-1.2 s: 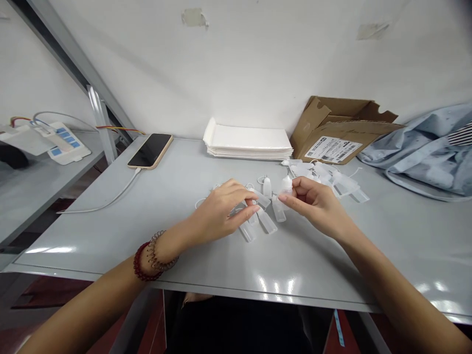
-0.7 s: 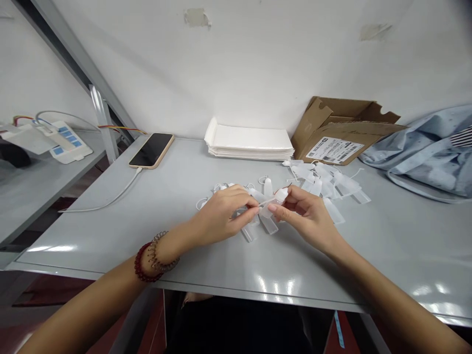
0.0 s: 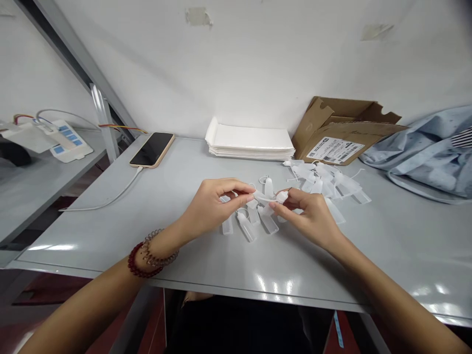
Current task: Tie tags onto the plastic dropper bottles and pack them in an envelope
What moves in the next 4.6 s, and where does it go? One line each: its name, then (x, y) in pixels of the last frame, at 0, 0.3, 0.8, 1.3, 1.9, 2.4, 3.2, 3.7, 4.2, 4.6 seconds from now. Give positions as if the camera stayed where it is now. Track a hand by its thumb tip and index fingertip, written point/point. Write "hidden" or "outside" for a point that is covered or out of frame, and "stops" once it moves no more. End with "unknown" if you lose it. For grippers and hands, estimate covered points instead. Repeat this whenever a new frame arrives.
small translucent dropper bottle: (282, 198) (276, 202) (271, 212) (270, 211) (271, 211) (271, 211) (270, 210) (269, 212) stops
left hand: (253, 196)/(255, 195) (254, 196)/(254, 194) (257, 200)/(255, 199) (256, 202)/(261, 201) (258, 205)/(258, 205) (256, 201)/(261, 198) (258, 197)/(255, 209) (259, 198)/(256, 210) (261, 203)/(258, 212) (263, 208)/(259, 218)
right hand: (272, 203)/(281, 212) (269, 208)/(274, 215) (265, 218)/(271, 224) (266, 216)/(265, 220) (266, 216)/(262, 218) (267, 215)/(266, 220) (270, 209)/(280, 228) (268, 210)/(279, 229) (272, 203)/(274, 228) (270, 204)/(276, 229)

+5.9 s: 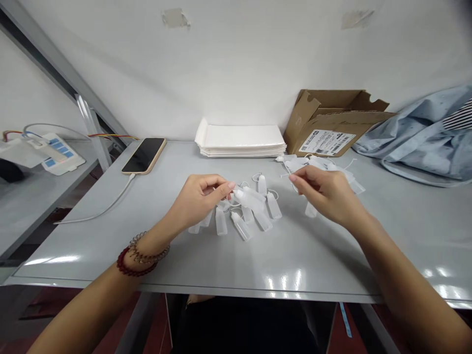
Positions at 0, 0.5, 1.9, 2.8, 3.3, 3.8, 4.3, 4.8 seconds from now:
small translucent dropper bottle: (248, 200) (235, 207) stops
small translucent dropper bottle: (305, 185) (305, 185) (299, 187) (255, 206) (248, 233) (253, 237) (276, 206) (285, 212)
left hand: (236, 185)/(231, 199) (225, 175)/(226, 183) (226, 176)/(228, 184) (237, 187)/(242, 180) (241, 190)/(252, 187) (246, 199)/(256, 194) (234, 196)/(236, 198) (237, 202)/(236, 202)
right hand: (292, 179)/(296, 188) (304, 179)/(309, 184) (298, 186)/(297, 187) (268, 212)/(277, 203) (272, 237)/(278, 227) (276, 241)/(284, 231) (268, 213)/(276, 210) (272, 212)/(280, 208)

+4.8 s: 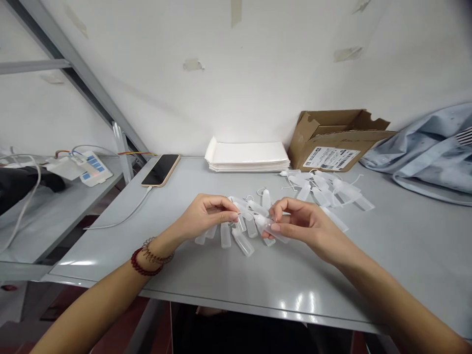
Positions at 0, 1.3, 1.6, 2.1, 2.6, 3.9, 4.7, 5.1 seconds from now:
left hand: (240, 216)/(239, 216) (249, 218)/(249, 221) (252, 220)/(253, 223) (252, 224)/(253, 228) (253, 227)/(254, 230) (251, 221)/(252, 224) (253, 228)/(255, 231) (253, 228)/(257, 231)
right hand: (271, 227)/(280, 224) (272, 224)/(269, 222) (273, 225)/(269, 223) (272, 225)/(269, 225) (271, 225)/(268, 226) (275, 223)/(271, 222) (275, 226)/(271, 225) (275, 226)/(271, 227)

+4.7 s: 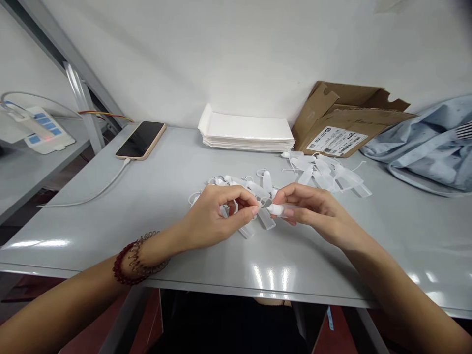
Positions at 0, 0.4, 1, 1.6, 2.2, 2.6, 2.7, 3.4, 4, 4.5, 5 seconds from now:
small translucent dropper bottle: (281, 210) (282, 211) (283, 213) (285, 217) (276, 224) (276, 224) (276, 221) (277, 204) (277, 204) hidden hidden
small translucent dropper bottle: hidden hidden hidden hidden (328, 207) (328, 207) (328, 207) (328, 207) (328, 217) (290, 214) (292, 206)
left hand: (257, 211)/(259, 214) (256, 211)/(261, 214) (257, 213)/(262, 218) (254, 218)/(258, 225) (257, 223)/(261, 230) (258, 222)/(263, 229) (259, 221)/(264, 227) (249, 208)/(246, 214) (250, 211)/(242, 220) (264, 217)/(265, 190) (253, 201)/(260, 199)
right hand: (281, 210)/(276, 208) (282, 210)/(277, 210) (281, 212)/(276, 212) (280, 220)/(276, 218) (279, 224)/(271, 222) (280, 223)/(270, 219) (282, 220)/(272, 217) (318, 193)/(334, 199) (317, 215)/(333, 225) (281, 212)/(296, 223) (282, 206)/(295, 215)

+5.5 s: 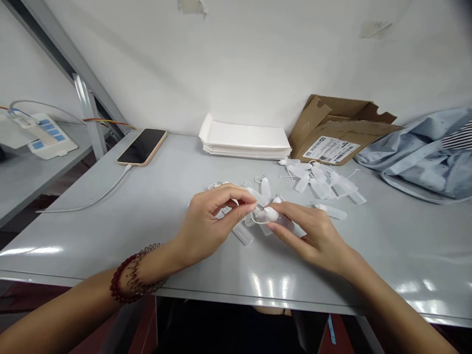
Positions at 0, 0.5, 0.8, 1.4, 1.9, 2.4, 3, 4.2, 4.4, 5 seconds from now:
small translucent dropper bottle: (332, 211) (332, 211) (332, 211) (332, 211) (332, 211) (332, 211) (332, 211) (317, 192) (311, 190) (297, 200)
left hand: (252, 205)/(255, 206) (253, 207)/(258, 208) (253, 208)/(258, 209) (254, 211)/(256, 209) (255, 213)/(258, 214) (253, 218)/(259, 220) (246, 205)/(251, 195) (246, 203)/(254, 203) (258, 217)/(261, 210) (259, 215)/(262, 218)
right hand: (272, 225)/(265, 215) (272, 228)/(264, 217) (271, 227)/(263, 215) (273, 228)/(264, 218) (275, 230)/(266, 222) (271, 232)/(261, 225) (275, 224)/(270, 210) (310, 196)/(311, 190) (304, 196)/(308, 185) (291, 206)/(294, 194)

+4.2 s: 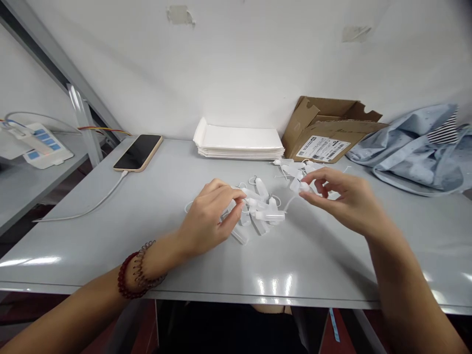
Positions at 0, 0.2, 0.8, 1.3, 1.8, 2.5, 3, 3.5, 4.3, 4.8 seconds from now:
small translucent dropper bottle: (308, 190) (301, 188) (288, 198) (280, 209) (280, 216) (278, 218) (274, 227) (264, 225) stops
left hand: (241, 204)/(248, 203) (252, 217)/(254, 210) (253, 215)/(256, 218) (249, 207)/(248, 209) (252, 213)/(256, 213) (251, 215)/(256, 216) (249, 224)/(258, 229) (251, 231)/(261, 238) (255, 226)/(259, 230) (254, 231)/(261, 237)
right hand: (303, 194)/(303, 188) (296, 195)/(299, 184) (283, 204)/(285, 193) (275, 212)/(272, 206) (271, 220)/(265, 210) (272, 223)/(263, 212) (268, 230)/(264, 229) (274, 221)/(269, 232) (272, 219)/(276, 230) (268, 222)/(270, 234)

